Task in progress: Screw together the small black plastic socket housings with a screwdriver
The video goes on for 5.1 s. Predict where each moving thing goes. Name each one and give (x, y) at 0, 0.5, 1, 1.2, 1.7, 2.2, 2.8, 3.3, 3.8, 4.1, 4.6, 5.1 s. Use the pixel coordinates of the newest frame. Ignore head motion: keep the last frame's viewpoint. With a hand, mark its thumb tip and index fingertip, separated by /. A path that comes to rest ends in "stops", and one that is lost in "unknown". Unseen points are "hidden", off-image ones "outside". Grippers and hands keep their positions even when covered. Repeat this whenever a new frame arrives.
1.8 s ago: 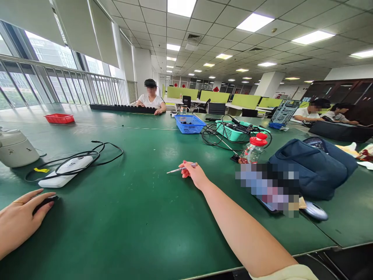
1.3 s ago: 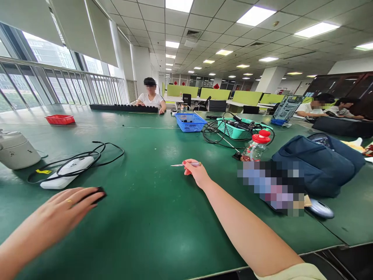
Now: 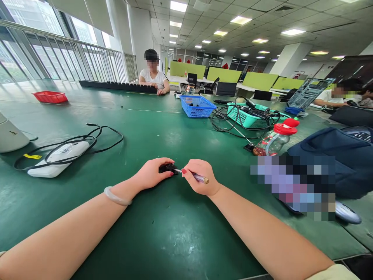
small clear-handled screwdriver: (192, 175) (186, 189) (187, 188) (185, 188) (186, 187) (190, 177) (186, 183) (188, 179) (192, 171) (193, 170) (186, 185) (190, 177)
right hand: (183, 169)/(185, 179) (174, 187)/(183, 188) (173, 190)/(183, 188) (173, 191)/(183, 189) (173, 189)/(182, 188) (178, 176)/(186, 181) (174, 183)/(182, 185) (175, 179)/(182, 183) (181, 166)/(186, 176) (183, 164)/(187, 175) (174, 181)/(182, 185) (180, 173)/(186, 177)

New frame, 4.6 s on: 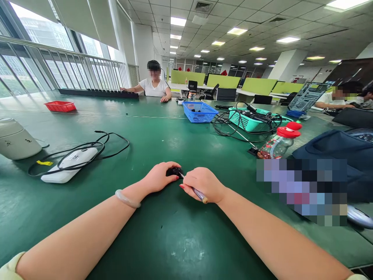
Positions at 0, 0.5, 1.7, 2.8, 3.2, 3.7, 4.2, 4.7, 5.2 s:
small clear-handled screwdriver: (194, 189) (197, 182) (198, 181) (191, 189) (200, 168) (192, 170) (193, 175) (194, 176) (192, 181)
right hand: (181, 185)/(189, 190) (187, 177)/(193, 182) (188, 177)/(197, 185) (178, 192)/(186, 189) (196, 157)/(195, 171) (186, 174)/(189, 172) (187, 175)/(191, 181) (189, 174)/(193, 181) (186, 181)/(189, 187)

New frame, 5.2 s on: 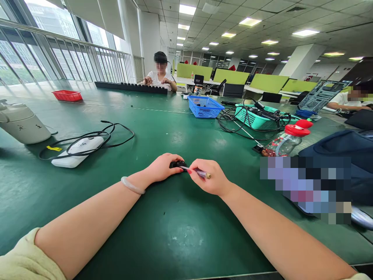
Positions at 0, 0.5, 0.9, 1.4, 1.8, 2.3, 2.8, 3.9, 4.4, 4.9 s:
small clear-handled screwdriver: (195, 171) (186, 183) (202, 167) (201, 167) (195, 177) (198, 174) (199, 174) (200, 174) (196, 177) (200, 173)
right hand: (189, 171)/(192, 177) (180, 177)/(184, 180) (199, 162)/(201, 171) (196, 164)/(199, 173) (190, 175)/(194, 182) (194, 172)/(197, 179) (194, 171)/(197, 179) (195, 171)/(198, 179) (190, 176)/(194, 182) (195, 170)/(198, 178)

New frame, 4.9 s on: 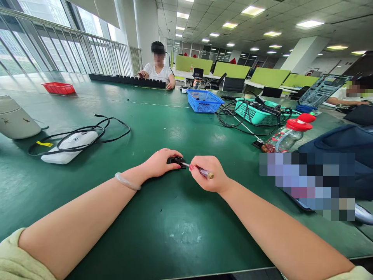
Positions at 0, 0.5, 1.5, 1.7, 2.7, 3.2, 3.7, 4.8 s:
small clear-handled screwdriver: (198, 169) (198, 168) (190, 178) (190, 178) (203, 147) (198, 153) (194, 161) (195, 162)
right hand: (192, 166)/(196, 174) (194, 164)/(197, 172) (184, 174)/(187, 179) (182, 175)/(186, 179) (204, 145)/(203, 143) (197, 152)/(202, 145) (190, 163)/(192, 158) (192, 164)/(194, 158)

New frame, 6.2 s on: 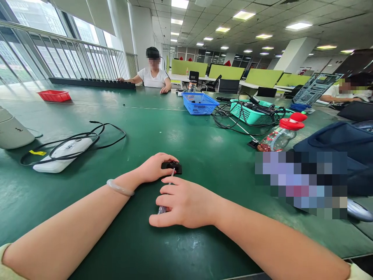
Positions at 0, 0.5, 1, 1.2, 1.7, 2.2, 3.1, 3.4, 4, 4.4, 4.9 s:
small black plastic socket housing: (173, 166) (173, 166) (173, 167) (173, 167) (173, 167) (173, 167) (173, 167) (174, 169) (179, 177) stops
small clear-handled screwdriver: (167, 194) (172, 183) (168, 194) (169, 192) (169, 192) (169, 192) (193, 155) (191, 156) (193, 158) (191, 159) (188, 161)
left hand: (173, 170)/(178, 163) (172, 171)/(178, 163) (174, 171)/(179, 163) (174, 171)/(179, 163) (174, 171)/(179, 163) (173, 170)/(178, 163) (176, 173)/(178, 164) (177, 175)/(178, 166) (182, 184)/(181, 175) stops
right hand: (166, 206)/(154, 219) (169, 200)/(165, 209) (166, 210)/(160, 219) (167, 209)/(160, 217) (167, 209)/(159, 218) (166, 208)/(159, 218) (197, 155)/(199, 146) (195, 155)/(194, 145) (199, 155)/(194, 143) (196, 156)/(192, 143) (188, 160)/(185, 149)

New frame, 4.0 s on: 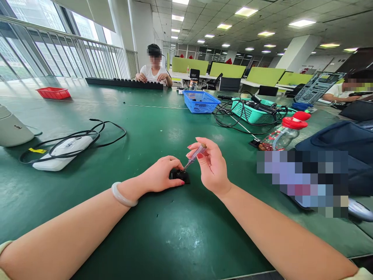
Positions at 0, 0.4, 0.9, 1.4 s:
right hand: (200, 154)/(196, 141) (197, 155)/(193, 141) (189, 159)/(186, 148) (192, 155)/(194, 143)

